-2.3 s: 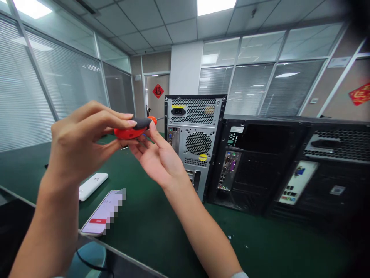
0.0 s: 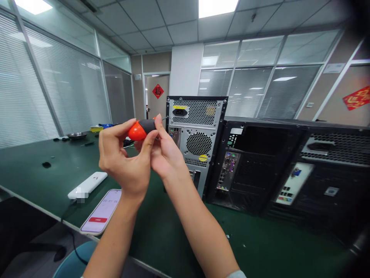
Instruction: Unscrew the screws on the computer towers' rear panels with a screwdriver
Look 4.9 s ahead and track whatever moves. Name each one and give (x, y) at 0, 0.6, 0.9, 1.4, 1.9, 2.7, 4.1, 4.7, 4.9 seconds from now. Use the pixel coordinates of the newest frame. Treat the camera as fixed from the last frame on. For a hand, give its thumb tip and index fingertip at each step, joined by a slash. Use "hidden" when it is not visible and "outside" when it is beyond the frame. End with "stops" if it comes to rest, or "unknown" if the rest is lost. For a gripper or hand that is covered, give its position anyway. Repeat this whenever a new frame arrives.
left hand: (156, 131)/(136, 123) (151, 133)/(138, 121) (148, 136)/(137, 120) (146, 138)/(145, 122) (139, 136)/(148, 125) (139, 137)/(145, 126) (120, 120)/(146, 124) (115, 123)/(139, 123) (115, 123)/(143, 125)
right hand: (155, 116)/(148, 127) (151, 122)/(147, 123) (151, 124)/(147, 124) (151, 126)/(152, 123) (151, 128)/(151, 124) (150, 128)/(148, 126) (204, 102)/(203, 97) stops

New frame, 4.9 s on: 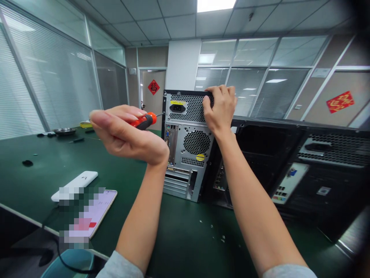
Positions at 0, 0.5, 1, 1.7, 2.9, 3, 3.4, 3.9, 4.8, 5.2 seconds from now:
left hand: (95, 116)/(133, 119) (101, 116)/(140, 128) (101, 103)/(128, 136) (130, 109)/(134, 142) (78, 113)/(127, 125) (85, 105)/(129, 123) (97, 107)/(136, 115) (92, 109)/(126, 120) (104, 108)/(138, 130) (110, 98)/(135, 132)

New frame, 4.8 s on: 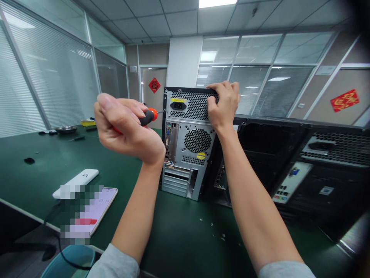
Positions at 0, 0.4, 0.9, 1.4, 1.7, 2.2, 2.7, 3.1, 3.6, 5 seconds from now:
orange and black screwdriver: (147, 117) (150, 117) (152, 112) (151, 111) (153, 112) (152, 119) (140, 113) (145, 116) (144, 115) (152, 117)
left hand: (102, 102)/(137, 126) (108, 92)/(134, 128) (127, 85)/(129, 131) (129, 90)/(118, 128) (142, 94)/(124, 130) (144, 89)/(154, 121) (85, 84)/(117, 103) (96, 90)/(132, 115) (97, 86)/(135, 120) (107, 98)/(139, 125)

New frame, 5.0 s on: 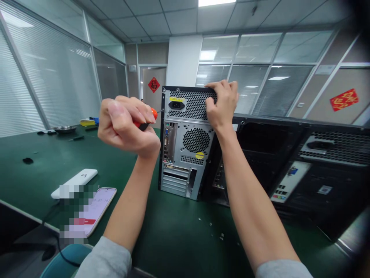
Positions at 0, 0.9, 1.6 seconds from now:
left hand: (101, 97)/(134, 125) (94, 88)/(130, 116) (92, 85)/(129, 119)

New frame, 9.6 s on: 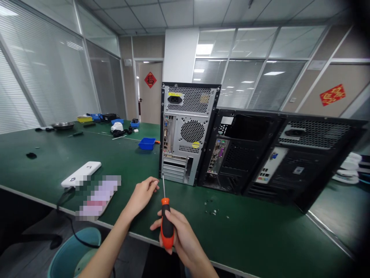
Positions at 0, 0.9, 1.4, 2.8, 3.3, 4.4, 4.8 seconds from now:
orange and black screwdriver: (166, 212) (156, 204) (155, 204) (153, 201) (150, 198) (143, 195) (142, 196)
left hand: (158, 181)/(160, 183) (154, 205)/(156, 201) (152, 205)/(155, 203) (143, 211)/(152, 213) (144, 202)/(152, 200) (146, 195)/(139, 202) (142, 195)/(137, 201)
right hand: (166, 208)/(160, 213) (154, 195)/(151, 200) (154, 196)/(152, 201) (153, 193)/(150, 198) (151, 193)/(152, 194) (187, 154)/(184, 142) (185, 158)/(186, 142)

